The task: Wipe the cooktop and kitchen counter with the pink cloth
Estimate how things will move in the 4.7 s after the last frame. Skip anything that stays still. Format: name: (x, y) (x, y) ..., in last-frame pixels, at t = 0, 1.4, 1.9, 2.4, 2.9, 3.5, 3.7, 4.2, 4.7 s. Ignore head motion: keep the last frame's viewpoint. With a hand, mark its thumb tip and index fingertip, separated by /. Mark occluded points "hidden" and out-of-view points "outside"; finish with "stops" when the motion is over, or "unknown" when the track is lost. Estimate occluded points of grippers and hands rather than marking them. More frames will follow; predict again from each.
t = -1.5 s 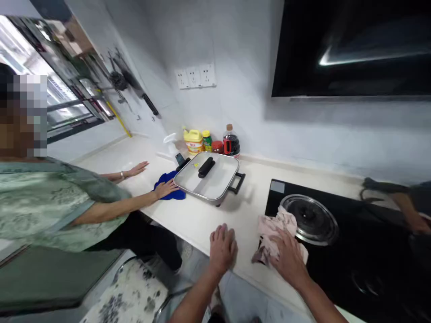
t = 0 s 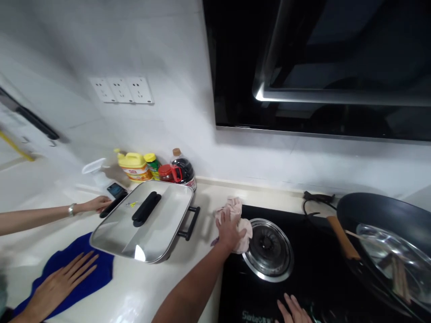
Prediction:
pink cloth: (234, 224) (219, 236) (207, 284) (208, 249) (134, 312) outside (164, 320) outside (237, 311)
left hand: (244, 231)/(239, 216) (229, 251)/(226, 236) (214, 297)/(213, 267) (210, 274)/(208, 252) outside/(123, 300) outside outside outside (220, 285)/(214, 262)

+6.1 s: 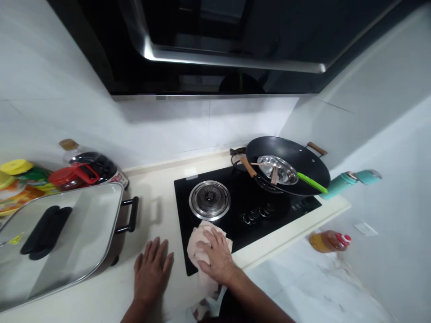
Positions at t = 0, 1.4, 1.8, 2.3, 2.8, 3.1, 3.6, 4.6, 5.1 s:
pink cloth: (207, 251) (278, 238) (308, 220) (292, 212) (286, 215) (268, 201) (255, 199) (228, 182) (237, 215)
right hand: (202, 265)/(199, 246) (272, 232)/(282, 225) (306, 210)/(309, 206) (283, 206)/(283, 197) (284, 209)/(284, 201) (265, 199)/(261, 191) (254, 204)/(252, 193) (225, 184)/(223, 177) (241, 233)/(228, 224)

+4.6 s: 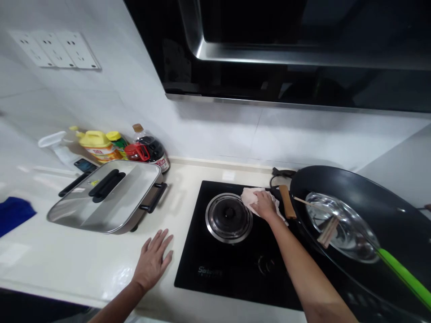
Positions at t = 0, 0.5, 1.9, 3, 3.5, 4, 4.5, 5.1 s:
pink cloth: (258, 203) (252, 250) (286, 237) (286, 300) (315, 262) (298, 255) (295, 253) (281, 223)
left hand: (170, 251)/(173, 237) (171, 251)/(174, 236) (187, 266)/(190, 248) (200, 280)/(204, 263) stops
right hand: (253, 204)/(254, 195) (250, 276)/(237, 254) (287, 251)/(281, 237) (285, 300)/(285, 280) (304, 251)/(303, 241) (288, 274)/(287, 272) (291, 260)/(287, 251) (268, 218)/(269, 210)

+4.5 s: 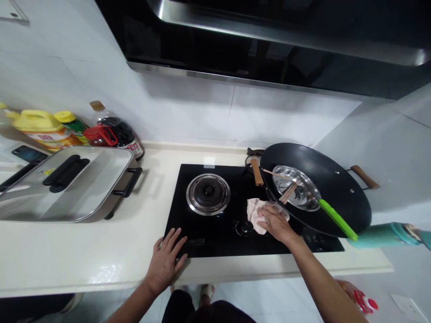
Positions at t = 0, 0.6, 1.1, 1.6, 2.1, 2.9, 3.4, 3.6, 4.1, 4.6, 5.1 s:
pink cloth: (263, 215) (253, 194) (224, 220) (219, 230) (274, 243) (256, 256) (178, 256) (169, 266) (199, 271) (142, 277) (94, 268)
left hand: (183, 252)/(186, 238) (183, 253)/(186, 239) (183, 252)/(186, 238) (183, 251)/(186, 237) (184, 250)/(186, 236) (185, 249)/(187, 236) (164, 269)/(171, 251) (161, 279)/(167, 257) (208, 310)/(217, 275) (138, 307)/(147, 275) (94, 266)/(102, 254)
right hand: (260, 221)/(257, 215) (242, 192)/(243, 186) (208, 226)/(210, 213) (206, 247)/(212, 224) (273, 255)/(273, 243) (242, 262)/(259, 253) (163, 274)/(173, 249) (175, 275)/(179, 252) (246, 254)/(256, 245) (247, 254)/(255, 245) (214, 246)/(219, 234)

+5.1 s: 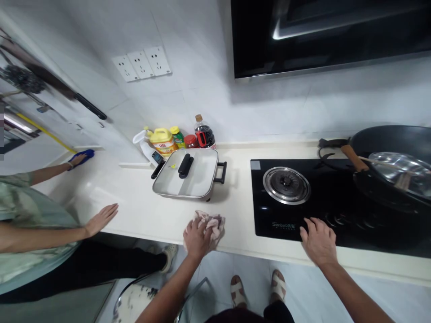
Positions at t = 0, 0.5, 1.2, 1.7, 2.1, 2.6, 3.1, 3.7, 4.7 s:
pink cloth: (207, 230) (239, 212) (279, 213) (256, 226) (294, 203) (279, 222) (270, 228) (242, 217) (253, 174)
left hand: (208, 228)/(209, 222) (245, 210)/(242, 205) (298, 230)/(293, 212) (254, 227)/(254, 223) (308, 214)/(307, 202) (291, 241)/(292, 227) (230, 230)/(234, 217) (233, 234)/(226, 215) (226, 231)/(226, 218)
right hand: (303, 229)/(304, 219) (302, 226)/(303, 219) (309, 224)/(308, 215) (306, 222)/(306, 215) (307, 223)/(311, 216) (308, 225)/(311, 217) (256, 240)/(253, 225) (236, 237)/(228, 215) (249, 180)/(250, 173)

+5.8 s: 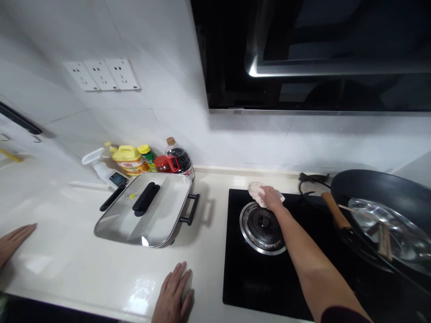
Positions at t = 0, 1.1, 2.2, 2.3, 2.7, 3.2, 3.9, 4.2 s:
pink cloth: (263, 194) (242, 268) (219, 309) (219, 303) (329, 318) (240, 314) (261, 286) (203, 289)
left hand: (189, 291)/(191, 273) (191, 289)/(193, 272) (189, 288)/(194, 271) (189, 288)/(194, 271) (191, 288)/(194, 271) (191, 287)/(194, 270) (193, 289)/(194, 271) (195, 300)/(197, 276)
right hand: (260, 193)/(260, 188) (231, 270)/(236, 256) outside/(209, 304) outside/(211, 307) outside (248, 319)/(243, 300) (257, 287)/(261, 269) (202, 291)/(201, 269)

